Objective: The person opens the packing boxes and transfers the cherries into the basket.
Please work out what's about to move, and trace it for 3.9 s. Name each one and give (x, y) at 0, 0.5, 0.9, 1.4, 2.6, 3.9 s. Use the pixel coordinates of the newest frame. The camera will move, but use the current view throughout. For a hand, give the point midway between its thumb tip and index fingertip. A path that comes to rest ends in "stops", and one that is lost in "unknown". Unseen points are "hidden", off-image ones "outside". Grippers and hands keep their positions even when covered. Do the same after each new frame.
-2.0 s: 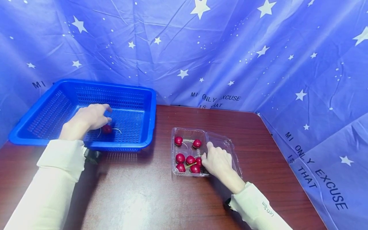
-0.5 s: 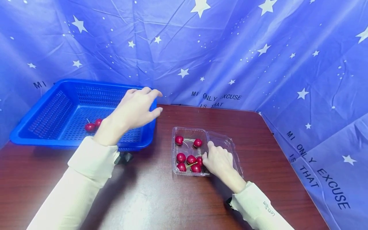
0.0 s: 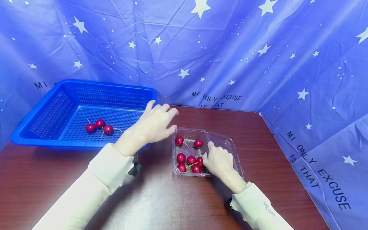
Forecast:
left hand: (181, 120) (189, 138) (194, 150) (197, 155) (196, 161) (197, 157)

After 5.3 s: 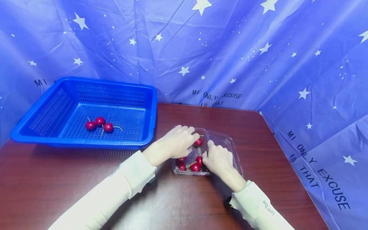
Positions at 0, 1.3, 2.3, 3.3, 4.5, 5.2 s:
red cherry with stem: hidden (167, 112) (134, 100) (109, 103) (99, 120) (137, 138)
left hand: (197, 143) (174, 113) (143, 102) (116, 105) (102, 122) (104, 120)

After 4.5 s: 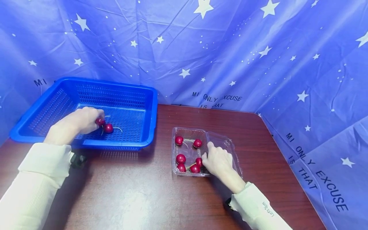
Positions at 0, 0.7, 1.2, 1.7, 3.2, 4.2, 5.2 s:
red cherry with stem: (99, 121) (137, 140) stops
left hand: (103, 124) (104, 121) (110, 116) (117, 109) (171, 112) (193, 143) (188, 154)

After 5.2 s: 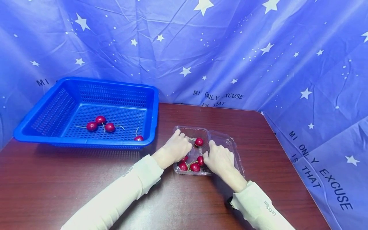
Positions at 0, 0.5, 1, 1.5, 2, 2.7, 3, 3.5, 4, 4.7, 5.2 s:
left hand: (190, 153) (190, 152) (190, 151) (193, 151) (191, 153) (194, 149) (194, 148) (196, 141) (197, 134) (189, 122) (178, 112)

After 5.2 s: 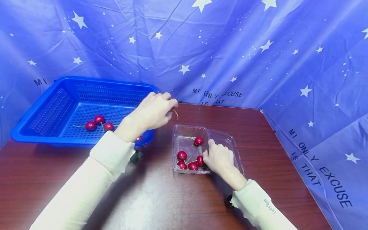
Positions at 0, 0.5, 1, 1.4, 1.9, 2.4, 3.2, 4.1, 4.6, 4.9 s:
red cherry with stem: hidden (152, 103) (132, 95) (123, 98) (111, 105) (108, 109) (107, 117) (107, 115) hidden hidden
left hand: (178, 109) (159, 105) (141, 97) (131, 99) (118, 107) (111, 113) (108, 117) (112, 112) (115, 109) (120, 106)

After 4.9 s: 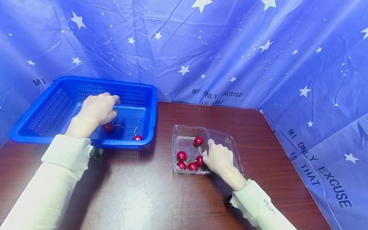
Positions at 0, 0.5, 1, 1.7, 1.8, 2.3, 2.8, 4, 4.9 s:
left hand: (120, 107) (133, 101) (149, 105) (176, 129) (178, 132) (189, 148) (192, 155) (188, 157) (190, 158)

